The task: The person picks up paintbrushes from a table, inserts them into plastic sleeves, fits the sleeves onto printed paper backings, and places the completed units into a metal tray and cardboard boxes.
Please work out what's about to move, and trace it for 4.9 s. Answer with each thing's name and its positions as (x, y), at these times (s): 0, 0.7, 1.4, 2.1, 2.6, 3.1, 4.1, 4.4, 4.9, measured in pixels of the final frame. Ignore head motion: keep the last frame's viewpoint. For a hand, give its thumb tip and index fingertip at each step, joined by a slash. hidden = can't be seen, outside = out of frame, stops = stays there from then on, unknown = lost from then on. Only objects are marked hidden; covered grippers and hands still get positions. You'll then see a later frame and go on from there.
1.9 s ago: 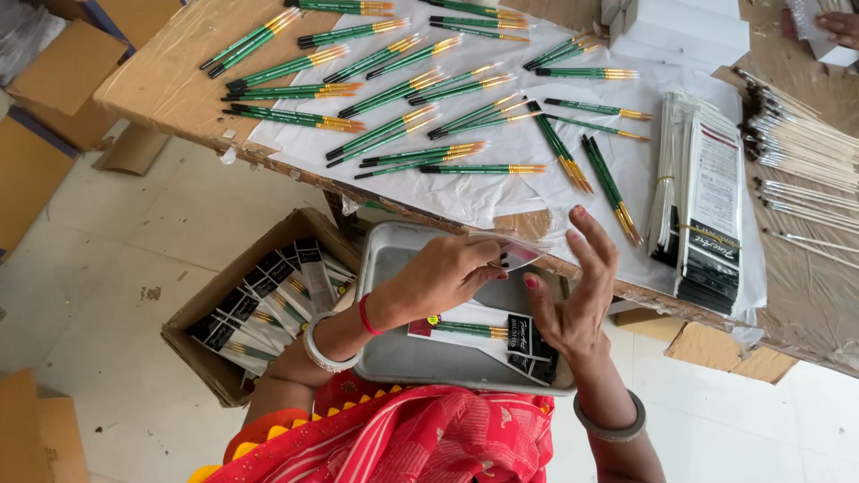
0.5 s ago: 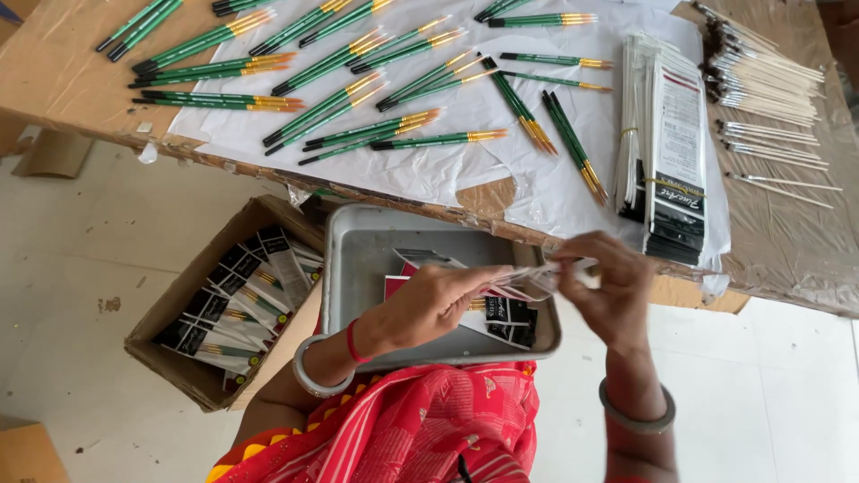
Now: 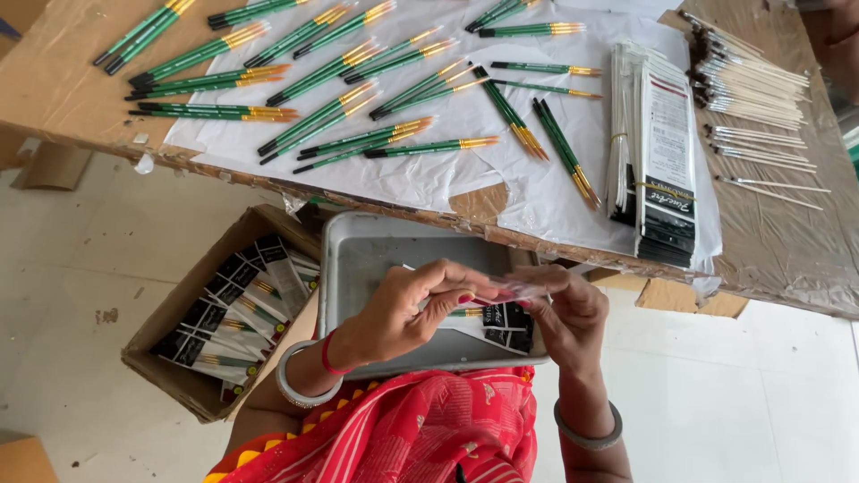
clear printed brush sleeve: (489, 293) (472, 285) (436, 293) stops
clear printed brush sleeve: hidden hidden hidden hidden hidden (673, 139) (611, 194) (595, 287) (463, 335)
left hand: (467, 294)/(481, 280) (471, 294)/(468, 282) (575, 242)/(590, 235) (665, 201)/(661, 189) (645, 218)/(646, 200) (677, 202)/(662, 199) (534, 194)/(587, 159) (485, 266)/(482, 255) (465, 295)/(474, 261)
right hand: (521, 299)/(526, 284) (536, 300)/(533, 291) (559, 429)/(564, 404) unknown

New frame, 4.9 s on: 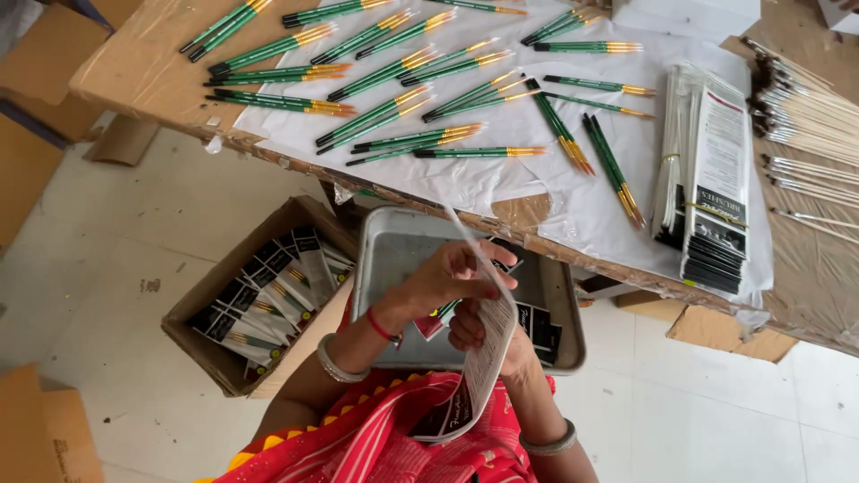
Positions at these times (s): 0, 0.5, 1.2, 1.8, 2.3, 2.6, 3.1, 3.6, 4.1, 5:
clear printed brush sleeve: (483, 335) (472, 296) (481, 303) (462, 277) (514, 248) (508, 258) (529, 271) (515, 292) (528, 277) (485, 338)
clear printed brush sleeve: hidden hidden hidden hidden (511, 221) (514, 220) (509, 221) (516, 243) (522, 235) (510, 256)
bunch of green paintbrushes: (613, 169) (613, 169) (620, 165) (700, 141) (650, 236) (585, 241) (526, 274) hidden hidden hidden
left hand: (489, 296)/(501, 264) (490, 269)/(495, 234) (476, 327)/(473, 317) (465, 306)/(465, 295) (489, 273)/(506, 257) (494, 273)/(490, 259) (506, 282)/(497, 267) (502, 293)/(514, 279) (507, 300)/(508, 284) (496, 280)/(511, 272)
right hand: (489, 310)/(467, 307) (489, 290)/(488, 271) (633, 135)/(624, 143) (711, 134)/(720, 106) (595, 240)/(601, 236) (595, 203)/(622, 159) (537, 287)/(554, 249) (504, 315)/(563, 288) (519, 321)/(565, 294) (512, 330)/(514, 329)

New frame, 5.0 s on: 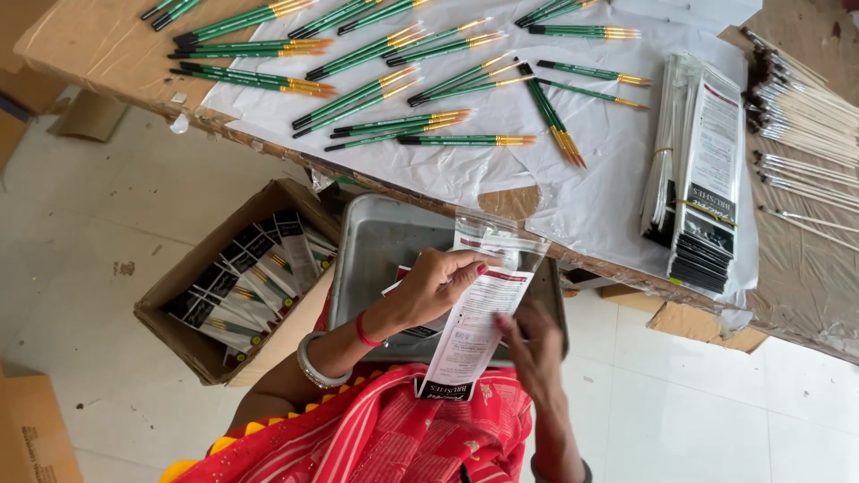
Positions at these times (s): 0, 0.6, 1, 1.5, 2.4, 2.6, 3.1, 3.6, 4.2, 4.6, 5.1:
clear printed brush sleeve: (472, 329) (482, 345) (477, 331) (475, 346) (503, 318) (498, 309) (484, 287) stops
clear printed brush sleeve: (497, 247) (504, 258) (483, 252) (471, 255) (436, 214) (482, 254) (459, 290) (447, 267) (486, 235) (477, 246) (489, 234)
clear printed brush sleeve: hidden hidden hidden hidden hidden hidden hidden (440, 229) (472, 185) (472, 192) (481, 181)
bunch of green paintbrushes: (466, 140) (466, 140) (466, 140) (466, 140) (466, 140) (466, 140) (466, 140) (589, 118) (570, 176) (483, 240) hidden
left hand: (483, 271)/(498, 263) (495, 311)/(520, 287) (482, 289)/(501, 270) (467, 302)/(482, 290) (439, 240)/(446, 206) (478, 283)/(492, 252) (453, 326)/(456, 315) (445, 312)/(450, 298) (474, 263)/(486, 240) (486, 262)/(478, 246) (476, 257)/(466, 243)
right hand: (499, 321)/(501, 320) (524, 290)/(525, 278) (611, 324)/(601, 304) (530, 315)/(531, 316) (462, 357)/(466, 311) (519, 258)/(504, 241) (480, 157)/(474, 126) (554, 143)/(540, 138) (528, 217)/(522, 204) (511, 228)/(548, 193) (508, 257)/(499, 239)

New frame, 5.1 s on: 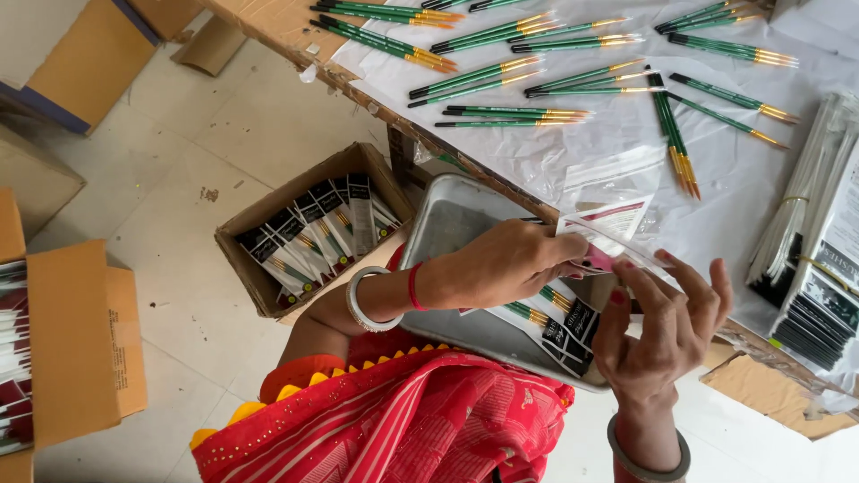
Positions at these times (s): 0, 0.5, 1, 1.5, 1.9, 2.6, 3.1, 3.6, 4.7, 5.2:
clear printed brush sleeve: (604, 252) (616, 314) (543, 326) (529, 329) (573, 341) (532, 331) (530, 329) (584, 295) (526, 322) (526, 322)
clear printed brush sleeve: (611, 195) (653, 241) (576, 246) (581, 252) (580, 289) (545, 262) (546, 256) (488, 206) (500, 258) (502, 268)
left hand: (581, 272)/(575, 255) (585, 323)/(579, 300) (557, 271)/(577, 269) (584, 306)/(602, 291) (573, 347)/(606, 318) (564, 301)/(578, 289) (541, 305)/(549, 293) (502, 255)/(511, 234) (503, 283)/(505, 243) (521, 301)/(529, 282)
right hand: (619, 281)/(616, 261) (556, 339)/(580, 302) (558, 335)/(544, 329) (595, 304)/(604, 275) (785, 373)/(786, 364) (615, 322)/(621, 320) (585, 327)/(603, 314) (582, 315)/(587, 295) (535, 242)/(521, 237) (498, 226)/(482, 227)

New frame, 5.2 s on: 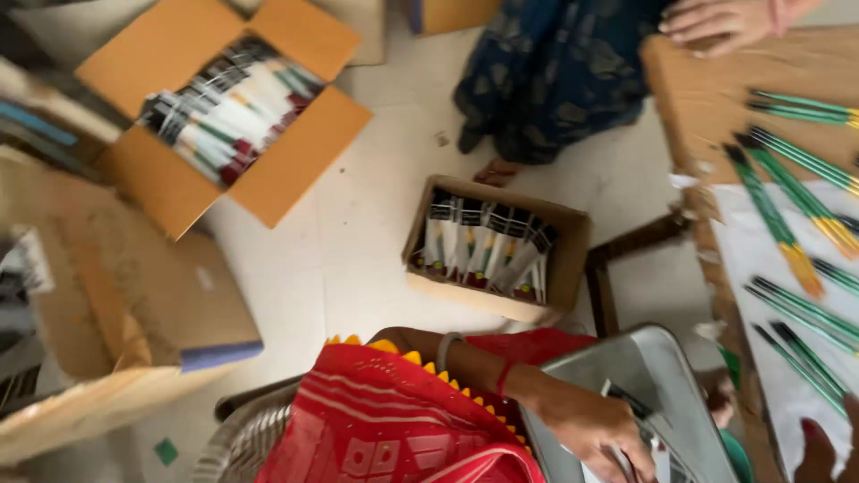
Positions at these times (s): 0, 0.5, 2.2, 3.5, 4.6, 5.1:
clear printed brush sleeve: (628, 443) (648, 357) outside outside outside outside
bunch of green paintbrushes: (808, 369) hidden hidden outside hidden hidden
left hand: outside/(639, 480) (634, 417)/(652, 410) outside outside outside outside
right hand: (697, 430)/(665, 407) (431, 398)/(415, 398) unknown

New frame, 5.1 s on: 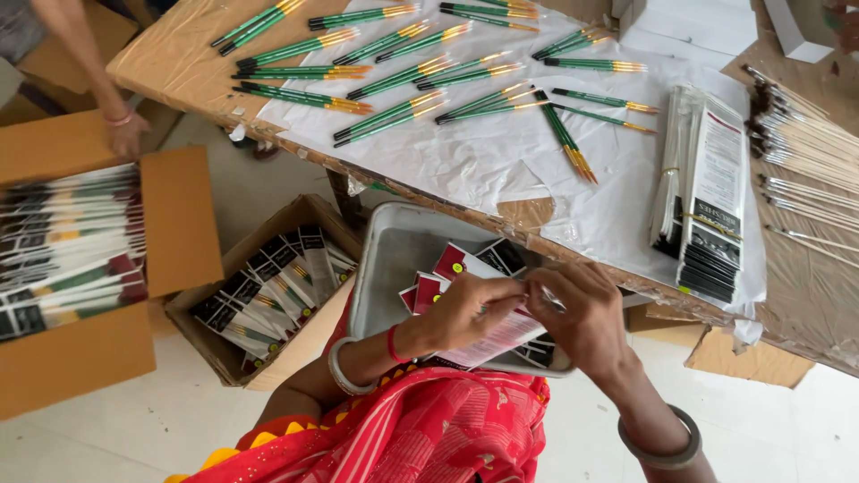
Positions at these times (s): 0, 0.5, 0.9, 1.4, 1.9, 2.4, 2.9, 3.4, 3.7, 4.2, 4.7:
clear printed brush sleeve: (494, 333) (478, 319) (475, 320) (471, 323) (525, 330) (526, 285) stops
banded stack of printed sleeves: (715, 199) (715, 199) (715, 199) (715, 199) (715, 199) (715, 199) (715, 199) (728, 176) (719, 192) (715, 193) (711, 209)
left hand: (516, 301)/(530, 290) (487, 289)/(502, 276) (474, 293)/(476, 286) (460, 304)/(466, 297) (402, 261)/(412, 258) (387, 359)/(388, 358) (669, 261)/(722, 232) (726, 242)/(753, 232) (695, 277)/(725, 240) (703, 236)/(704, 230) (709, 285)/(719, 276)
right hand: (535, 291)/(537, 275) (553, 307)/(555, 283) (528, 308)/(530, 300) (520, 315)/(511, 311) (496, 333)/(497, 307) (473, 388)/(467, 369) (679, 284)/(762, 250) (768, 279)/(768, 249) (724, 269)/(718, 252) (709, 266)/(715, 251) (681, 270)/(685, 266)

